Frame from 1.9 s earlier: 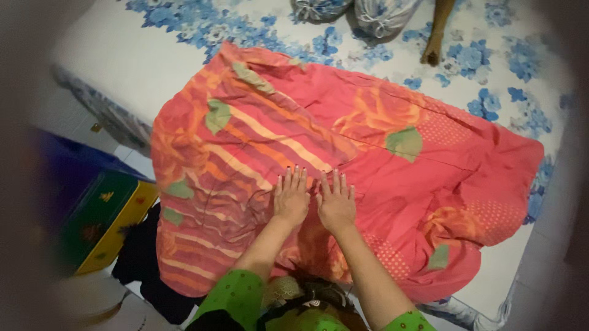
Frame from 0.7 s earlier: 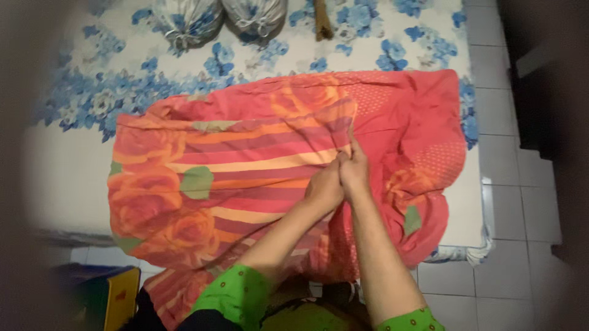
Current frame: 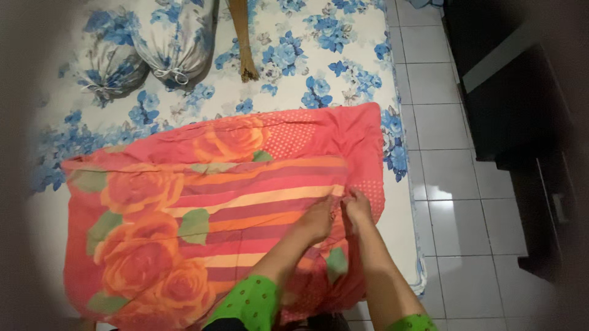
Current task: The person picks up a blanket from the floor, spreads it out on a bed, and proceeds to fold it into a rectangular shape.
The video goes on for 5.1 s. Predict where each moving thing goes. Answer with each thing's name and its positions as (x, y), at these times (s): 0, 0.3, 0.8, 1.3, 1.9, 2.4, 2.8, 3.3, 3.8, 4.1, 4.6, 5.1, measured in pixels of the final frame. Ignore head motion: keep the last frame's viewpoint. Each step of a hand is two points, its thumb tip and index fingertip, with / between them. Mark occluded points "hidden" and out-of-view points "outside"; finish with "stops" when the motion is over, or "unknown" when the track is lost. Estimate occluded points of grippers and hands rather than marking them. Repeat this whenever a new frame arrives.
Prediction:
pink rose-patterned striped blanket: (235, 221) (228, 209) (233, 191) (241, 175) (244, 169) (246, 181) (249, 191) (243, 199) (245, 201) (243, 191) (235, 155) (236, 165)
left hand: (330, 215)/(333, 203) (313, 167)/(316, 154) (323, 119)/(319, 113) (344, 97)/(340, 89) (352, 102)/(347, 101) (303, 136)/(297, 121) (257, 128)/(257, 125) (267, 129)/(262, 123) (216, 151)/(212, 141) (117, 162)/(109, 148) (106, 74)/(94, 69) (221, 133)/(207, 112)
right hand: (346, 198)/(350, 187) (339, 166)/(342, 165) (347, 125)/(346, 127) (373, 92)/(377, 88) (364, 103)/(371, 94) (391, 100)/(405, 85) (405, 101)/(419, 89) (302, 120)/(305, 92) (286, 122)/(272, 112) (288, 101)/(284, 89) (293, 52)/(293, 48) (286, 85)/(294, 81)

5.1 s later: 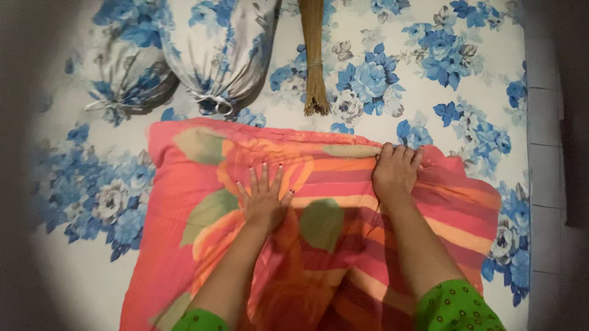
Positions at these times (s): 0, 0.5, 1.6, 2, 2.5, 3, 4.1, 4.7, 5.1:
pink rose-patterned striped blanket: (308, 239) (310, 258) (342, 309) (339, 311) (345, 324) outside outside outside outside
left hand: (293, 195)/(280, 167) (304, 194)/(289, 171) (449, 274)/(435, 241) (438, 298)/(435, 269) outside outside outside outside outside
right hand: (380, 155)/(388, 150) (480, 211)/(486, 202) (523, 223)/(524, 212) (509, 287)/(510, 278) outside outside outside outside outside

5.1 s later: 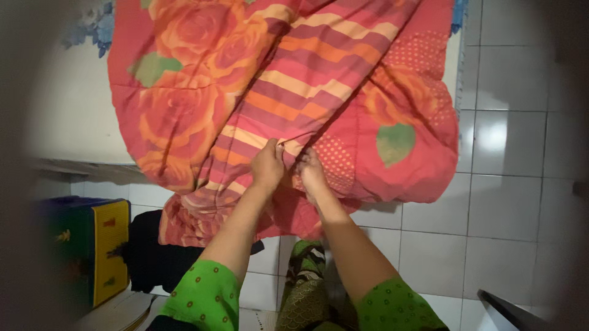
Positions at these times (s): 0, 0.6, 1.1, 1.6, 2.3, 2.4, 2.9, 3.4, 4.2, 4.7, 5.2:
pink rose-patterned striped blanket: (276, 92) (270, 92) (267, 89) (271, 84) (284, 80) (281, 76) (300, 70) (304, 77) (316, 73) (319, 71) (326, 47)
left hand: (281, 145)/(278, 142) (325, 175)/(314, 158) (393, 176)/(389, 163) (403, 166)/(394, 155) (416, 178)/(407, 172) (419, 167)/(410, 157) (449, 138)/(433, 153) (445, 132)/(436, 138) (422, 141)/(422, 144) (429, 71)/(417, 71) outside
right hand: (298, 163)/(297, 144) (300, 193)/(302, 185) (382, 209)/(383, 206) (391, 198)/(390, 199) (420, 69)/(412, 75) (409, 73)/(407, 76) (438, 13)/(427, 20) outside (418, 14)/outside (423, 5)/outside outside

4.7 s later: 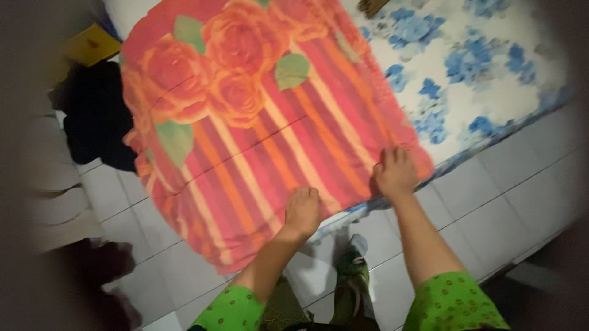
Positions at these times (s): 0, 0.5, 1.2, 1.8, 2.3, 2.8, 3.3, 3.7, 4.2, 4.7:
pink rose-patterned striped blanket: (262, 120) (278, 111) (287, 91) (292, 79) (297, 80) (301, 68) (306, 50) (307, 35) (300, 40) (306, 41)
left hand: (314, 205)/(314, 196) (400, 167)/(385, 144) (425, 119)/(398, 106) (404, 93)/(377, 82) (401, 105)/(384, 105) (409, 91)/(396, 94) (408, 85)/(397, 82) (414, 66)/(400, 63) (407, 62)/(393, 58) (409, 62)/(399, 58)
right hand: (378, 165)/(387, 151) (405, 156)/(402, 138) (396, 85)/(392, 68) (366, 52)/(357, 36) (344, 22)/outside outside outside outside outside outside

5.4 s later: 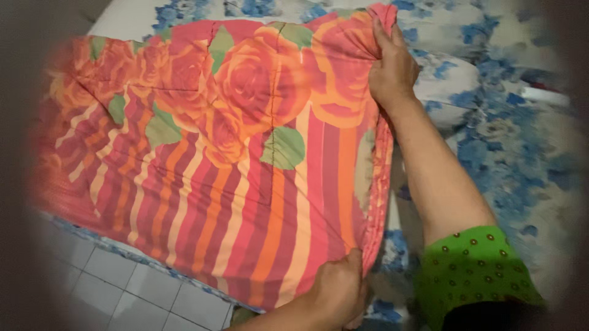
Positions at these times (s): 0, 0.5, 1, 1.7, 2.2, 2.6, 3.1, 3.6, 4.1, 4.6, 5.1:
pink rose-patterned striped blanket: (221, 156) (212, 70) (239, 27) (295, 7) (303, 33) (304, 47) (373, 92) (335, 151) (244, 172) outside outside
left hand: (362, 281)/(354, 266) (374, 285)/(369, 273) (351, 253)/(346, 247) (343, 74)/(339, 67) (334, 75)/(318, 64) (347, 46)/(345, 29) (367, 181)/(379, 165) (353, 251)/(368, 229) (324, 266)/(336, 238) (332, 268)/(329, 240) (347, 278)/(335, 248)
right hand: (385, 62)/(378, 18) (434, 90)/(438, 47) (400, 112)/(405, 84) (345, 97)/(363, 77) (334, 100)/(347, 91) (348, 89)/(367, 76) (366, 193)/(383, 175) (349, 266)/(377, 272) (353, 270)/(387, 265) (339, 265)/(358, 248) (348, 278)/(362, 255)

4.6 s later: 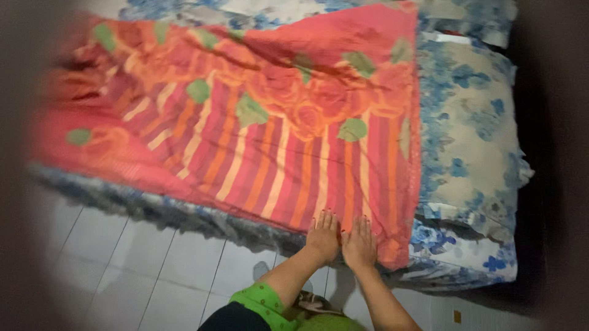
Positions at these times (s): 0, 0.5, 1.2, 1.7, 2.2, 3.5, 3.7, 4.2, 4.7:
pink rose-patterned striped blanket: (248, 129) (248, 129) (248, 129) (248, 129) (248, 129) (248, 129) (248, 129) (236, 155) (255, 161)
left hand: (340, 236)/(333, 212) (352, 244)/(339, 219) (352, 245)/(337, 223) (346, 248)/(329, 223) (339, 247)/(322, 225) (247, 215)/(234, 200) (222, 180)/(214, 173) (209, 147)/(209, 143) (169, 228)/(161, 221)
right hand: (344, 233)/(359, 217) (354, 243)/(363, 221) (357, 243)/(365, 222) (356, 242)/(360, 219) (350, 243)/(354, 221) (250, 217)/(250, 198) (238, 201)/(238, 186) (246, 182)/(242, 178) (226, 239)/(222, 233)

